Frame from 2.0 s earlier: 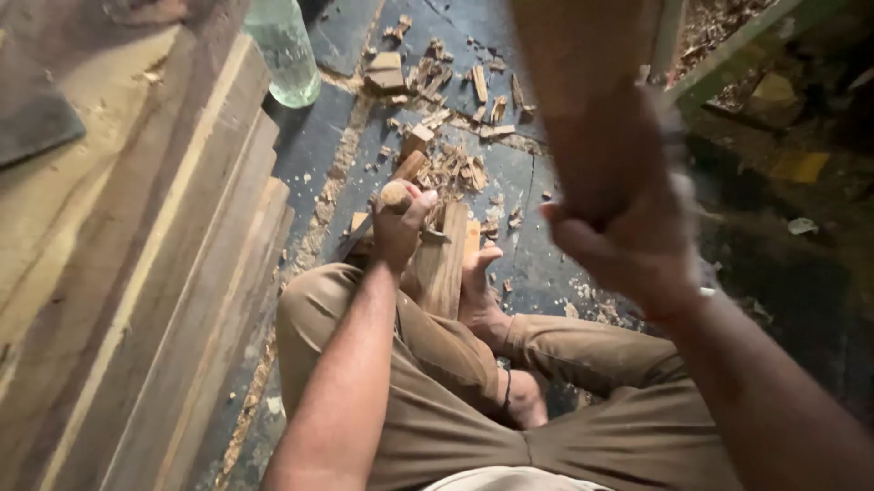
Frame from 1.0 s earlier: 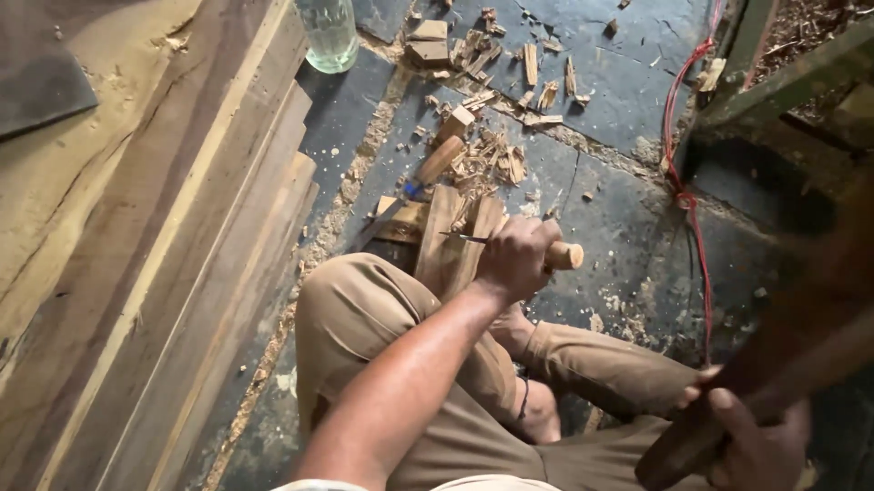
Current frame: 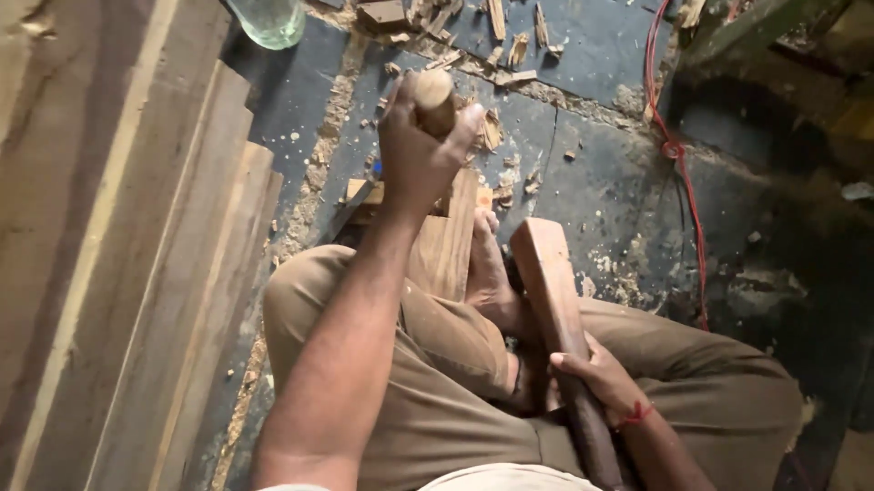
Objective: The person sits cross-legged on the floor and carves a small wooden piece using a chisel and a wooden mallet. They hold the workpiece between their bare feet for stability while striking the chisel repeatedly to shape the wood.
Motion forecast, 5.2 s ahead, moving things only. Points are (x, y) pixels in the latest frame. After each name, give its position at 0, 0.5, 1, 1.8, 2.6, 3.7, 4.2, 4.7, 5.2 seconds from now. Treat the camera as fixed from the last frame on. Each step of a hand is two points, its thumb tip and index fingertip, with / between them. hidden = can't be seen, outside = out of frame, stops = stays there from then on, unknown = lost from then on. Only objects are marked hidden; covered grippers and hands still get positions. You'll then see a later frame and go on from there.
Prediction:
wooden-handled chisel: (434, 106) (431, 140) (434, 139) (474, 147) (471, 148) (404, 115) (421, 128) (437, 145) (445, 154)
club-shaped wooden mallet: (563, 334) (553, 338) (552, 340) (822, 199) (583, 159) (547, 315) (545, 315) (545, 305) (609, 141)
left hand: (476, 114)/(446, 97) (480, 129)/(460, 138) (480, 129)/(462, 136) (506, 146)/(481, 145) (504, 158)/(482, 139) (445, 105)/(434, 115) (456, 124)/(446, 136) (472, 143)/(461, 150) (476, 152)/(461, 154)
right hand: (554, 362)/(552, 339) (542, 366)/(546, 329) (546, 361)/(548, 336) (646, 308)/(672, 285) (592, 296)/(608, 264) (545, 348)/(538, 352) (544, 345)/(539, 352) (540, 338)/(535, 340) (591, 298)/(650, 232)

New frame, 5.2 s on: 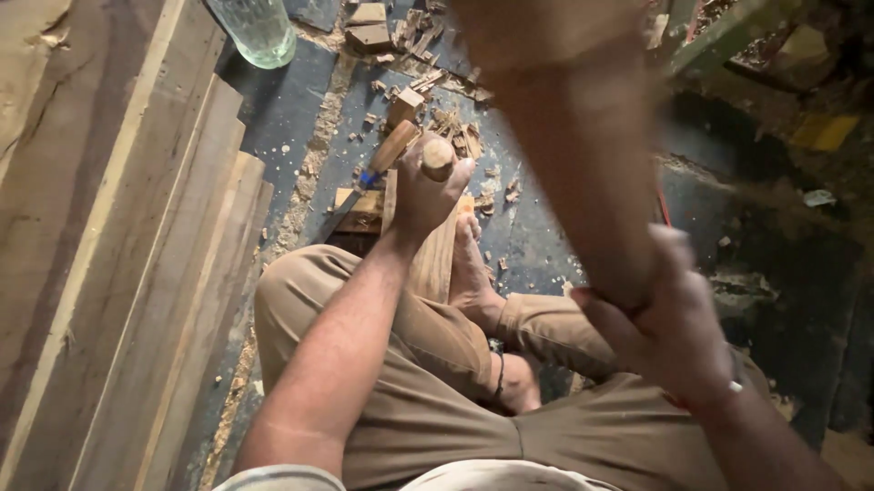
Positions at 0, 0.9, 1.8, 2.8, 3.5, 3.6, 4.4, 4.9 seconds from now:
wooden-handled chisel: (437, 164) (447, 160) (443, 175) (463, 177) (459, 182) (453, 177) (395, 131) (419, 144)
club-shaped wooden mallet: (584, 143) (834, 278) (502, 195) (811, 304) (584, 134) (508, 209) (564, 310) (566, 296)
left hand: (466, 162)/(452, 164) (478, 168)/(461, 160) (473, 182)/(461, 167) (487, 192)/(480, 176) (478, 193)/(474, 183) (478, 192)/(476, 183) (415, 123)/(424, 127) (454, 129)/(435, 138)
right hand: (575, 288)/(625, 226) (518, 293)/(532, 245) (479, 273)/(482, 234) (456, 279)/(454, 257) (566, 301)/(589, 265) (550, 313)/(568, 271) (570, 352)/(567, 358) (572, 340)/(566, 345)

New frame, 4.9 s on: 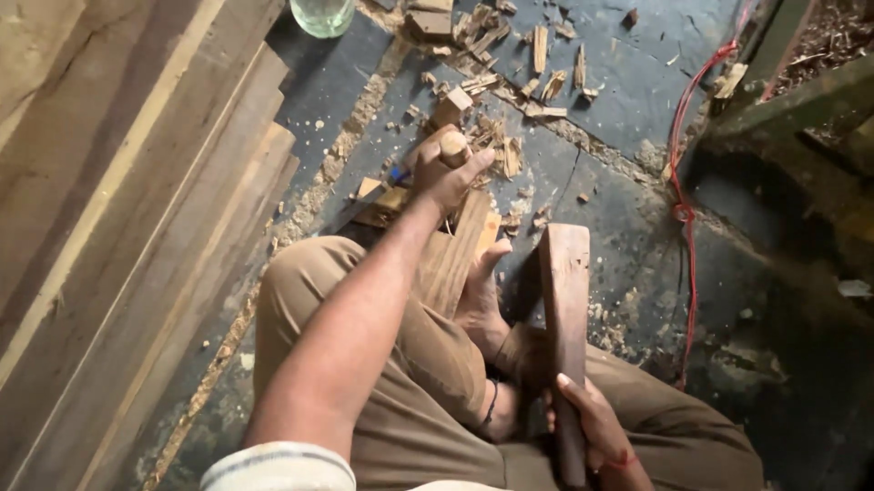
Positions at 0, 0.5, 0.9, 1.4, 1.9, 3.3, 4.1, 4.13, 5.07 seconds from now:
wooden-handled chisel: (455, 153) (456, 149) (471, 164) (471, 151) (460, 144) (470, 162) (477, 164) (475, 167) (474, 177)
club-shaped wooden mallet: (567, 338) (565, 340) (565, 340) (565, 339) (564, 339) (736, 224) (670, 253) (672, 254) (629, 210)
left hand: (494, 147)/(473, 150) (502, 160)/(485, 160) (514, 175)/(494, 174) (508, 154)/(493, 157) (508, 154)/(492, 156) (507, 173)/(495, 168) (513, 177)/(495, 178) stops
right hand: (561, 385)/(554, 388) (559, 380)/(554, 382) (559, 377)/(553, 380) (558, 374)/(552, 375) (557, 376)/(552, 379) (639, 361)/(703, 326) (631, 419)/(653, 365) (634, 420)/(656, 366) (606, 399)/(634, 348)

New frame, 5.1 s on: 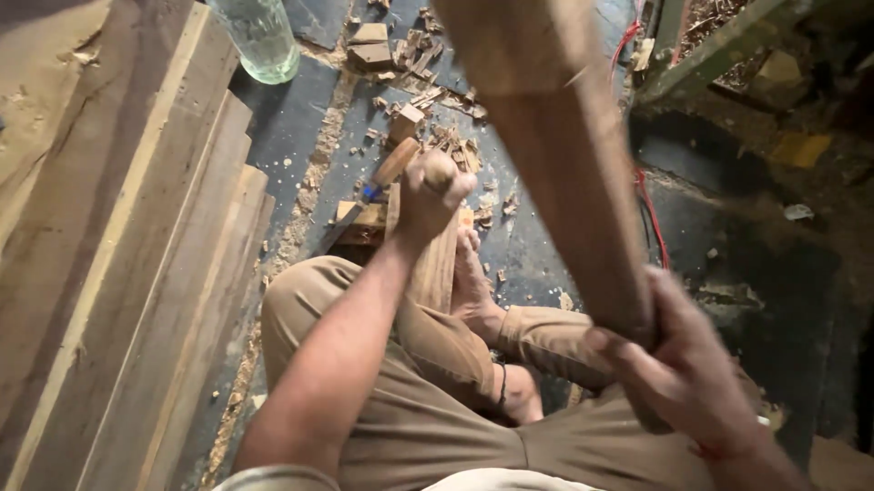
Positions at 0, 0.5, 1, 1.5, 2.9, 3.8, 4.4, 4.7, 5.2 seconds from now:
wooden-handled chisel: (436, 181) (443, 185) (444, 187) (447, 185) (406, 149) (443, 162) (453, 165) stops
club-shaped wooden mallet: (567, 170) (517, 192) (839, 312) (617, 132) (554, 326) (601, 218) (581, 140) (523, 175) (523, 171)
left hand: (470, 174)/(456, 179) (477, 190)/(460, 189) (472, 195)/(457, 191) (471, 196)/(462, 191) (441, 137)/(428, 143) (481, 159)/(460, 157) (486, 169)/(471, 161) (486, 166)/(475, 159) (487, 166)/(477, 171)
right hand: (591, 336)/(604, 288) (569, 313)/(584, 267) (433, 254)/(428, 227) (562, 329)/(581, 275) (564, 366)/(559, 378) (581, 316)/(609, 264) (559, 269)/(619, 182) (546, 284)/(581, 208) (552, 287)/(586, 209)

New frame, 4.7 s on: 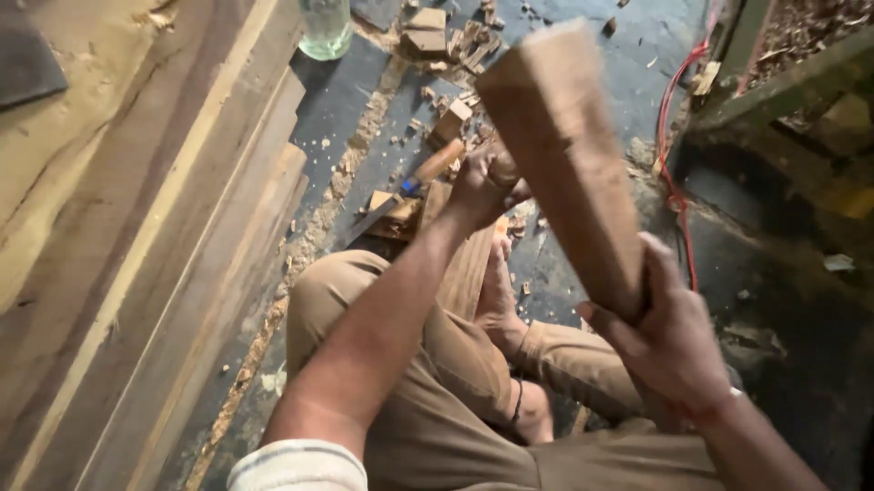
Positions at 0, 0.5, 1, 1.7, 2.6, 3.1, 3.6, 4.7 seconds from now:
wooden-handled chisel: (500, 172) (502, 172) (504, 185) (459, 136) (509, 174) (486, 132) (509, 165) (492, 132)
club-shaped wooden mallet: (580, 191) (581, 186) (576, 211) (710, 178) (635, 183) (693, 201) (582, 173) (671, 173)
left hand: (535, 172)/(523, 163) (536, 172)/(524, 175) (524, 139)/(529, 155) (498, 144)/(485, 141) (534, 176)/(527, 177) (529, 133)/(508, 132) (536, 152)/(533, 156) (528, 135)/(511, 134)
right hand: (586, 308)/(638, 235) (591, 312)/(643, 237) (586, 314)/(634, 241) (650, 337)/(710, 272) (605, 313)/(681, 245) (592, 296)/(646, 230) (586, 294)/(642, 216) (598, 287)/(657, 222)

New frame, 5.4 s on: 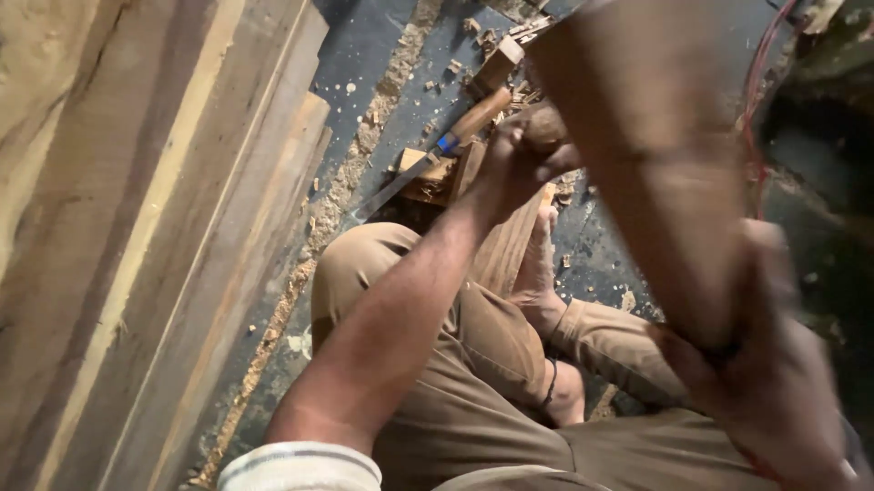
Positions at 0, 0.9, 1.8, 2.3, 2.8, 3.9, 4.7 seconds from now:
wooden-handled chisel: (539, 134) hidden hidden (539, 163) (560, 142) (558, 140) (521, 113)
club-shaped wooden mallet: (662, 177) (612, 199) (631, 190) (637, 184) (702, 177) (668, 161) (696, 182)
left hand: (584, 134)/(571, 140) (533, 148)/(556, 142) (541, 105)/(568, 116) (566, 123)/(572, 140) (590, 144)/(580, 142) (574, 121)/(589, 129) (555, 112)/(551, 113)
right hand: (665, 327)/(766, 227) (637, 337)/(697, 239) (657, 331)/(743, 227) (644, 323)/(740, 215) (673, 357)/(786, 266) (653, 322)/(767, 224) (669, 350)/(791, 248)

